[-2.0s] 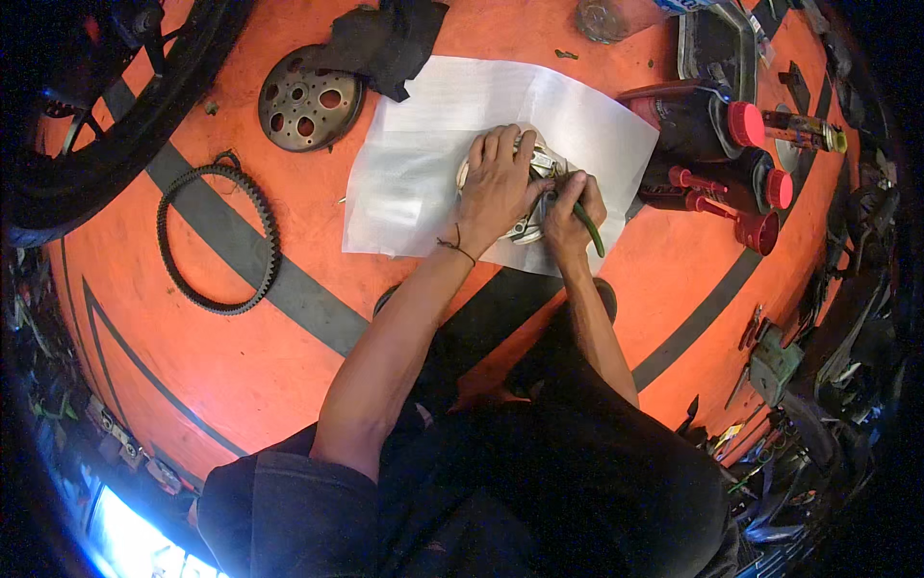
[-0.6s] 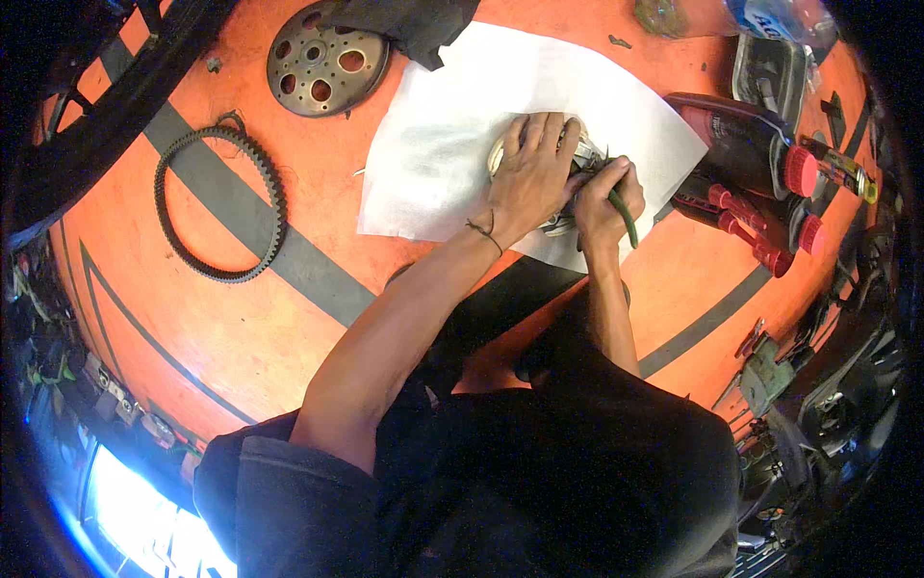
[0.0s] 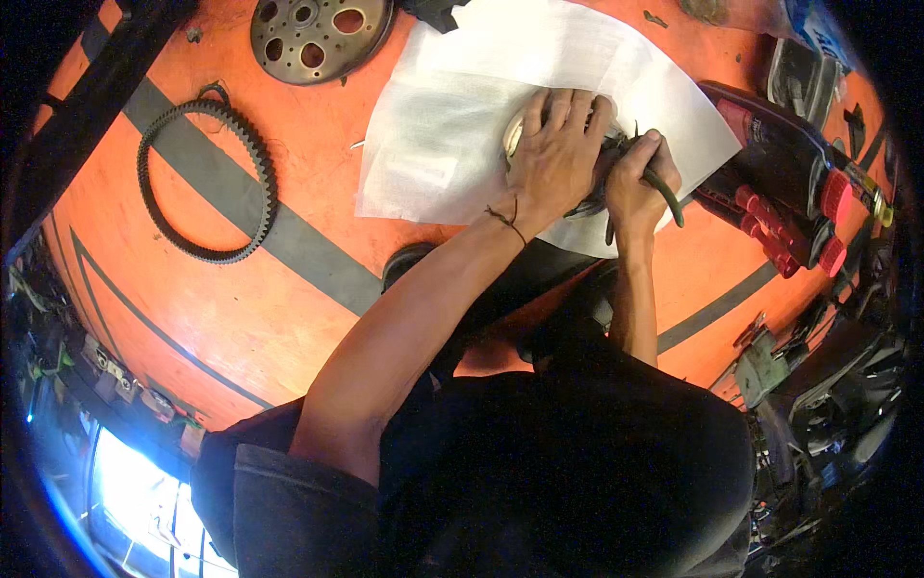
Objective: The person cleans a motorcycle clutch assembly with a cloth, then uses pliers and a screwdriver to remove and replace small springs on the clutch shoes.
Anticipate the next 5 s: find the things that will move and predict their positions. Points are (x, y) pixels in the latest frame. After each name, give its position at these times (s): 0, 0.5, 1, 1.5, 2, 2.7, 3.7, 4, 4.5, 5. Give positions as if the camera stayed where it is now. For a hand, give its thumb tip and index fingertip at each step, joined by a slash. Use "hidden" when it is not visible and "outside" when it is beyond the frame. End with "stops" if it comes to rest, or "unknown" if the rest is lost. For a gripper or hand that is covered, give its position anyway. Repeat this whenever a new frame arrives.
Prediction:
green-handled pliers: (640, 168) (650, 153) (640, 178) (632, 172) (657, 201) (624, 181) (625, 171) (624, 173) (648, 218) (646, 259)
left hand: (598, 144)/(602, 105) (611, 156)/(607, 107) (616, 153)/(603, 97) (607, 156)/(598, 101) (611, 158)/(598, 131) (610, 158)/(593, 143) stops
right hand: (652, 130)/(632, 153) (654, 117)/(642, 145) (655, 146)/(633, 159) (647, 139)/(629, 155) (638, 188)/(660, 177) (630, 194)/(644, 163) (629, 172)/(642, 163) (603, 197)/(654, 144) (648, 209)/(636, 209) (672, 242)/(638, 254)

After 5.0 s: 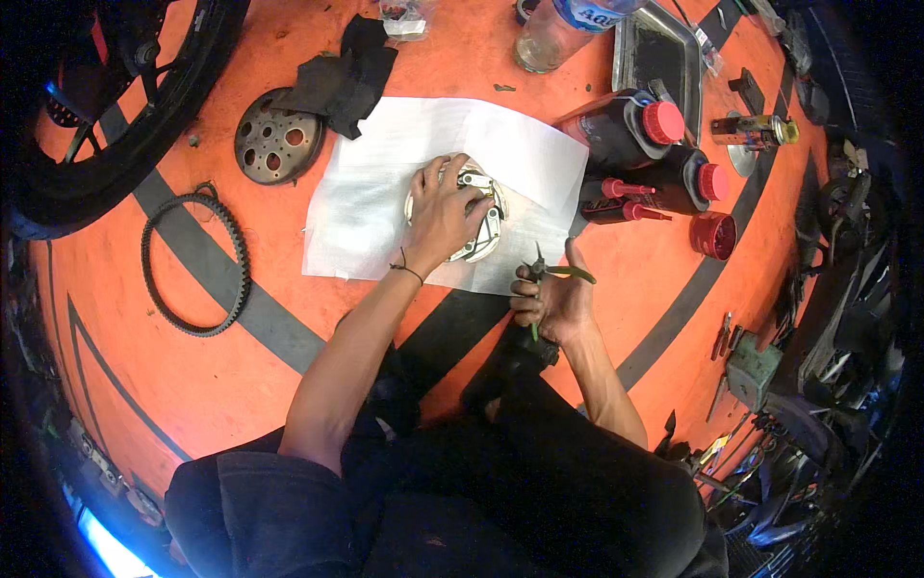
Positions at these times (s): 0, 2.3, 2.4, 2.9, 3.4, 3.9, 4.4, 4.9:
green-handled pliers: (543, 276) (539, 208) (538, 208) (534, 208) (531, 212) (530, 216) (527, 218) (523, 206)
left hand: (489, 208)/(478, 200) (498, 219)/(482, 211) (497, 219)/(482, 211) (498, 217)/(485, 210) (498, 215)/(484, 208) (499, 214)/(485, 206) (497, 213)/(489, 192) (499, 209)/(491, 171)
right hand: (561, 254)/(534, 274) (556, 228)/(561, 212) (555, 224)/(560, 211) (551, 228)/(557, 213) (541, 245)/(554, 220) (539, 250)/(551, 224) (528, 252)/(549, 229) (537, 227)/(546, 210)

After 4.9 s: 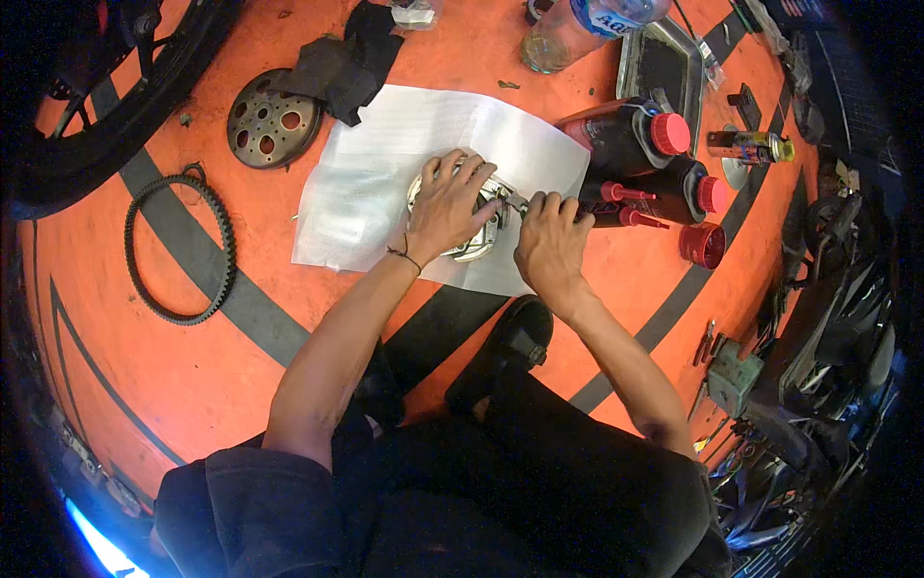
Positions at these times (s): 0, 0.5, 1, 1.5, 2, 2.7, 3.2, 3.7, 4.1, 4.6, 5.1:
green-handled pliers: (521, 205) (520, 203) (524, 197) (524, 192) (522, 189) (521, 190) (517, 182) (510, 176) (529, 206) (524, 207) (521, 208)
left hand: (496, 207)/(492, 168) (500, 204)/(492, 168) (503, 201)/(491, 166) (503, 202)/(488, 163) stops
right hand: (534, 227)/(543, 210) (536, 222)/(544, 214) (543, 212)/(551, 203) (543, 205)/(550, 198) (541, 207)/(547, 199) (539, 207)/(546, 199) (540, 200)/(543, 184) (536, 193)/(539, 179) (524, 214)/(538, 208) (541, 201)/(523, 194) (517, 199)/(513, 202)

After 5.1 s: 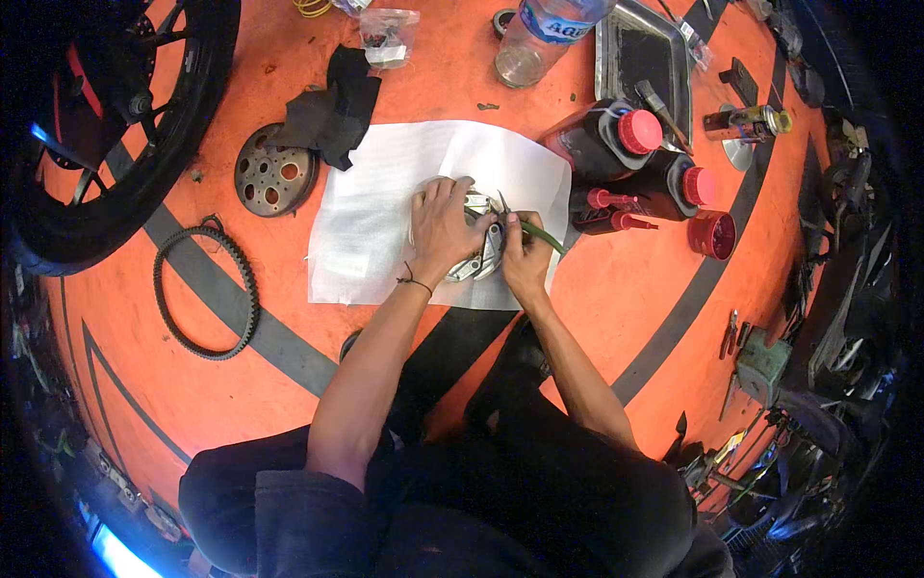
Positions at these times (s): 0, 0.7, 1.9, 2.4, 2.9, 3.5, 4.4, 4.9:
green-handled pliers: (514, 225) (506, 221) (494, 226) (485, 223) (492, 208) (481, 203) (487, 180) (490, 173)
left hand: (492, 218)/(470, 183) (491, 236)/(465, 175) (482, 275)/(466, 185) (483, 276)/(466, 188) (485, 273)/(466, 189) (487, 275)/(475, 192) (492, 272)/(498, 211) (493, 271)/(499, 202)
right hand: (509, 217)/(506, 221) (502, 207)/(500, 198) (516, 201)/(507, 219) (509, 203)/(506, 214) (514, 190)/(505, 207) (499, 174)/(496, 187) (498, 158)/(506, 178) (494, 153)/(507, 174)

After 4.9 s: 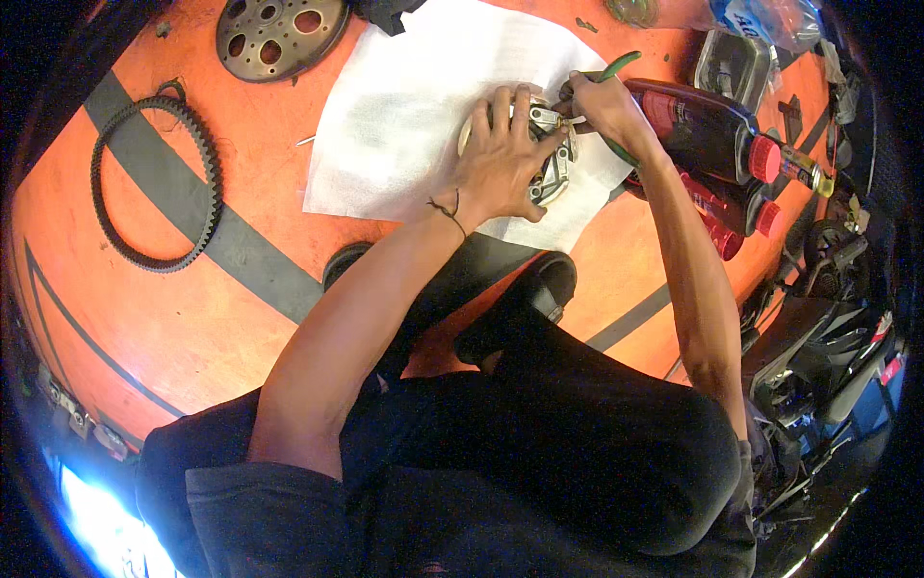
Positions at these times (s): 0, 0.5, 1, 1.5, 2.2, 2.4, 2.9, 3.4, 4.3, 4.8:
green-handled pliers: (592, 104) (576, 94) (646, 197) (777, 339) (777, 339) (777, 339) hidden hidden hidden hidden
silver clutch shoe assembly: (518, 150) (521, 154) (540, 146) (597, 206) (587, 183) (587, 183) (587, 183) hidden hidden hidden
left hand: (534, 202)/(568, 132) (536, 208)/(577, 140) (534, 203)/(565, 118) (458, 194)/(450, 111) outside/(524, 564) (656, 563)/(610, 554) (871, 337)/(856, 331) unknown
right hand: (572, 74)/(571, 100) (542, 82)/(560, 95) (585, 179)/(600, 159) (567, 340)/(557, 343) (618, 524)/(598, 525) (666, 503)/(665, 497) (787, 395)/(781, 400) (860, 236)/(861, 241) (819, 35)/(814, 23) (857, 97)/(843, 86)

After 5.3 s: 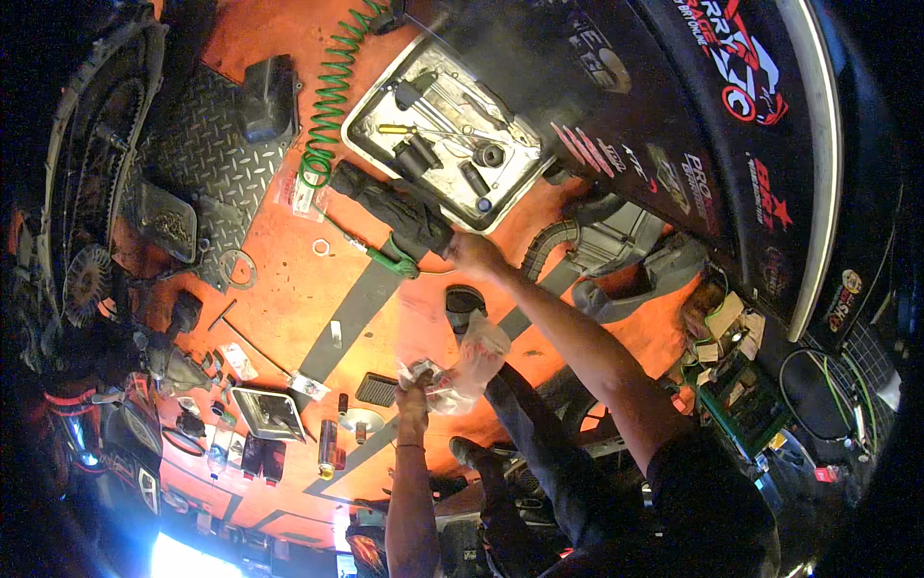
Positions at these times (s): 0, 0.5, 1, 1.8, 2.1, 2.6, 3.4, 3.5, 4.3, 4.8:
clear plastic parts bags with red print: (450, 361) (482, 368) (486, 357) (491, 352) (454, 334) (359, 248) (367, 254) stops
hex key set in holder: (416, 92) (416, 92) (416, 92) (427, 124) (436, 104) (474, 148) (449, 135) (442, 131) hidden hidden
left hand: (431, 374)/(428, 364) (474, 396)/(470, 387) (495, 399)/(493, 392) (499, 389)/(496, 381) (463, 373)/(453, 363) (404, 288)/(361, 282) (447, 279)/(448, 274) (445, 278)/(445, 272) (508, 212)/(490, 198) (436, 517)/(430, 512)
right hand: (450, 252)/(462, 253) (449, 177)/(461, 156) (470, 144)/(477, 132) (439, 111)/(462, 101) (453, 100)/(468, 100) (525, 147)/(517, 162) (480, 136)/(485, 147) (478, 132)/(486, 141) (584, 119)/(561, 113) (523, 351)/(542, 334)

